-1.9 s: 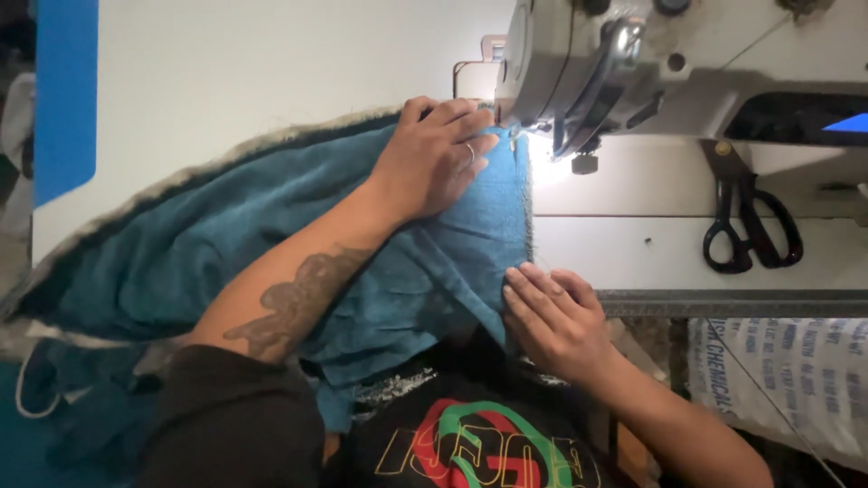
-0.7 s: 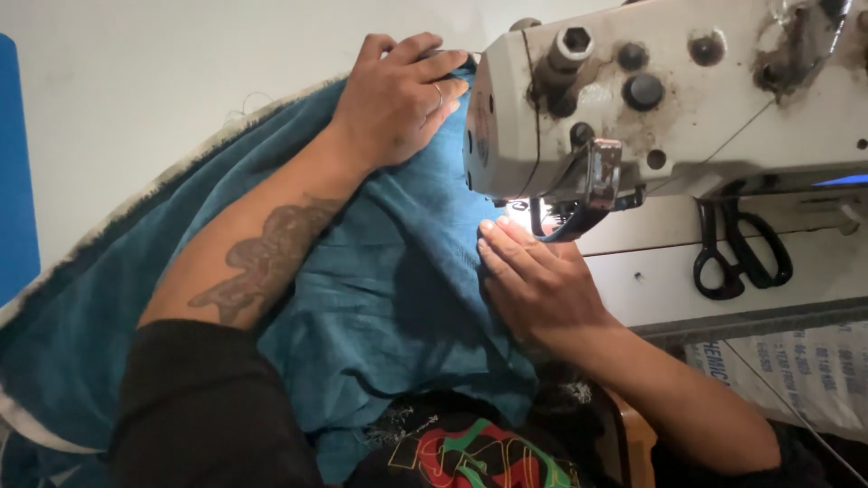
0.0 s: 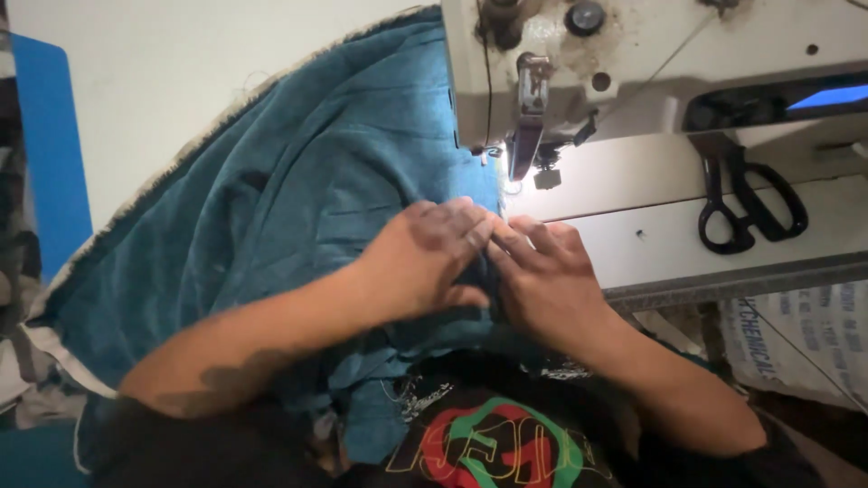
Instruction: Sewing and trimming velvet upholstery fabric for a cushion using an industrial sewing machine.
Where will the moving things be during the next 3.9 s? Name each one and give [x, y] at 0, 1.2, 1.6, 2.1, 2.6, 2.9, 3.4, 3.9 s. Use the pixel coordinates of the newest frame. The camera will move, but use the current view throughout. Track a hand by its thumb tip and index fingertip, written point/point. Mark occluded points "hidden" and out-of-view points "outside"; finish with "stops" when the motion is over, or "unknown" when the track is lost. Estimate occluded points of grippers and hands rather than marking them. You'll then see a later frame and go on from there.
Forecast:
teal velvet cushion fabric: [292, 224] [299, 228] [295, 227] [289, 231] [280, 235] [287, 242] [313, 228] [309, 219]
left hand: [477, 273]/[476, 234] [419, 230]/[440, 214] [412, 222]/[436, 213] [446, 254]/[455, 239] [471, 279]/[475, 261] [473, 265]/[474, 239] [461, 179]/[462, 156] [457, 138]/[468, 112]
right hand: [508, 276]/[491, 239] [490, 235]/[489, 209] [488, 212]/[493, 186] [516, 239]/[502, 219] [536, 260]/[512, 228] [524, 255]/[495, 229] [531, 249]/[499, 221] [524, 242]/[498, 198]

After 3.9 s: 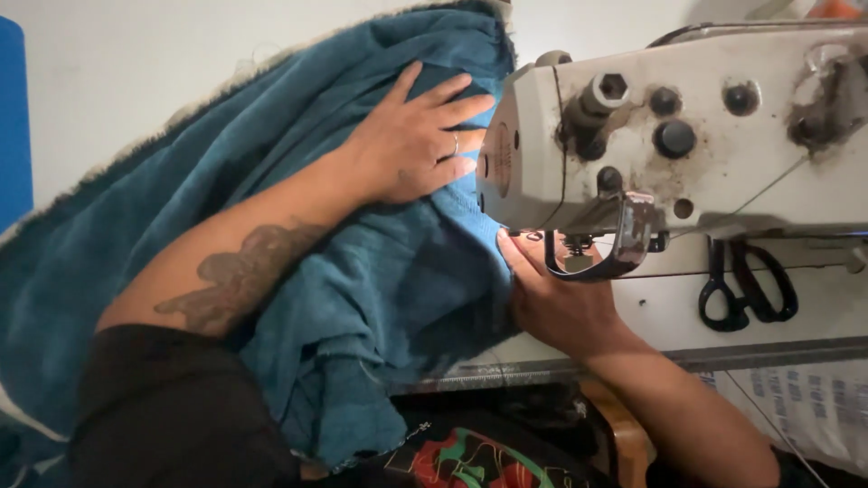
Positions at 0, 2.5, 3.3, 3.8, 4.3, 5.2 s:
teal velvet cushion fabric: [305, 237] [187, 254] [163, 185] [131, 153] [113, 282] [147, 299]
black-handled tailor's scissors: [739, 268] [739, 268] [739, 268] [739, 268] [739, 268] [468, 436]
left hand: [466, 169]/[479, 145] [357, 182]/[371, 177] [325, 90]/[340, 86] [310, 77]/[324, 66] [325, 280]/[311, 202] [338, 297]/[321, 213]

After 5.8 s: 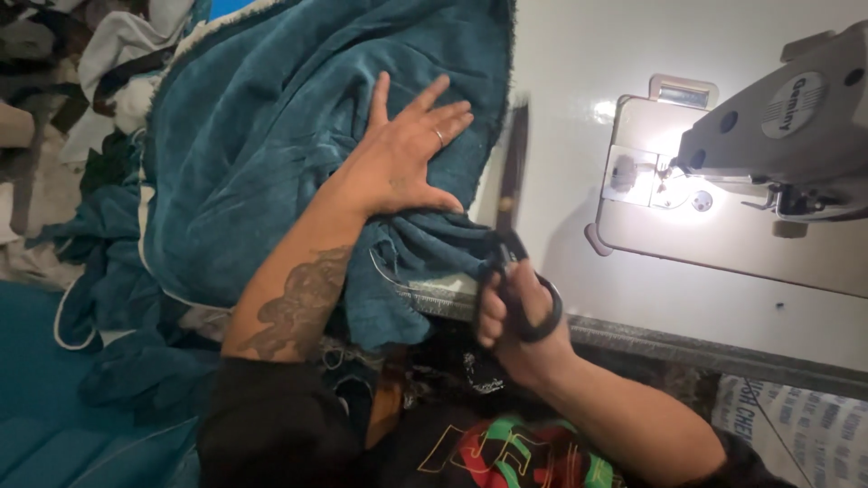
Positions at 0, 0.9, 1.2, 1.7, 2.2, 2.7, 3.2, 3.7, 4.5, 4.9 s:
teal velvet cushion fabric: [305, 142] [392, 172] [392, 164] [366, 188] [352, 196] [355, 204] [361, 188] [381, 237] outside outside
black-handled tailor's scissors: [509, 237] [729, 442] [734, 374] [697, 317] [691, 313] [663, 307] [816, 302] [858, 315] stops
left hand: [456, 212]/[467, 115] [590, 284]/[578, 240] [512, 221]/[524, 215] [530, 303]/[546, 289] [533, 330]/[551, 314] [532, 334]/[550, 325] [547, 306]/[535, 273] [525, 317]/[528, 305] [503, 433]/[470, 418] [515, 443]/[485, 412]
right hand: [529, 264]/[500, 287] [736, 487]/[754, 466] [746, 419]/[766, 400] [720, 358]/[709, 343] [723, 366]/[727, 343] [689, 354]/[712, 334] [828, 377]/[836, 338] [666, 317]/[694, 283] [498, 411]/[510, 365] [447, 430]/[507, 414]

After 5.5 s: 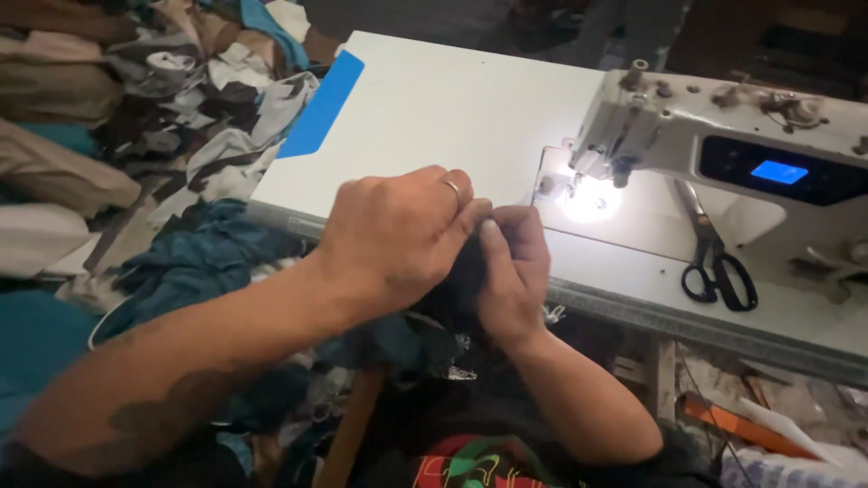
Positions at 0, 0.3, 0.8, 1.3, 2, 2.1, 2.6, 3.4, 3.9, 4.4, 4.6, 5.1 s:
teal velvet cushion fabric: [420, 325] [406, 316] [393, 277] [382, 226] [400, 298] [423, 320] [413, 284] [475, 387] [487, 385] [502, 375] [519, 378] [514, 364]
black-handled tailor's scissors: [709, 248] [709, 248] [709, 248] [709, 248] [709, 248] [709, 248] [709, 248] [709, 248] [709, 248] [709, 248] [709, 248] [675, 283]
left hand: [483, 204]/[461, 208] [471, 168]/[448, 177] [345, 84]/[336, 103] [392, 61]/[377, 86] [460, 178]/[436, 187] [479, 217]/[461, 225] unknown
right hand: [490, 226]/[486, 222] [466, 211]/[463, 225] [352, 172]/[402, 183] [389, 132]/[422, 134] [462, 271]/[483, 269] [475, 309]/[498, 312] [657, 407]/[678, 412] [715, 487]/[732, 484] [533, 396]/[531, 386] [590, 399]/[607, 415] [604, 387]/[622, 405] [671, 314]/[686, 302]

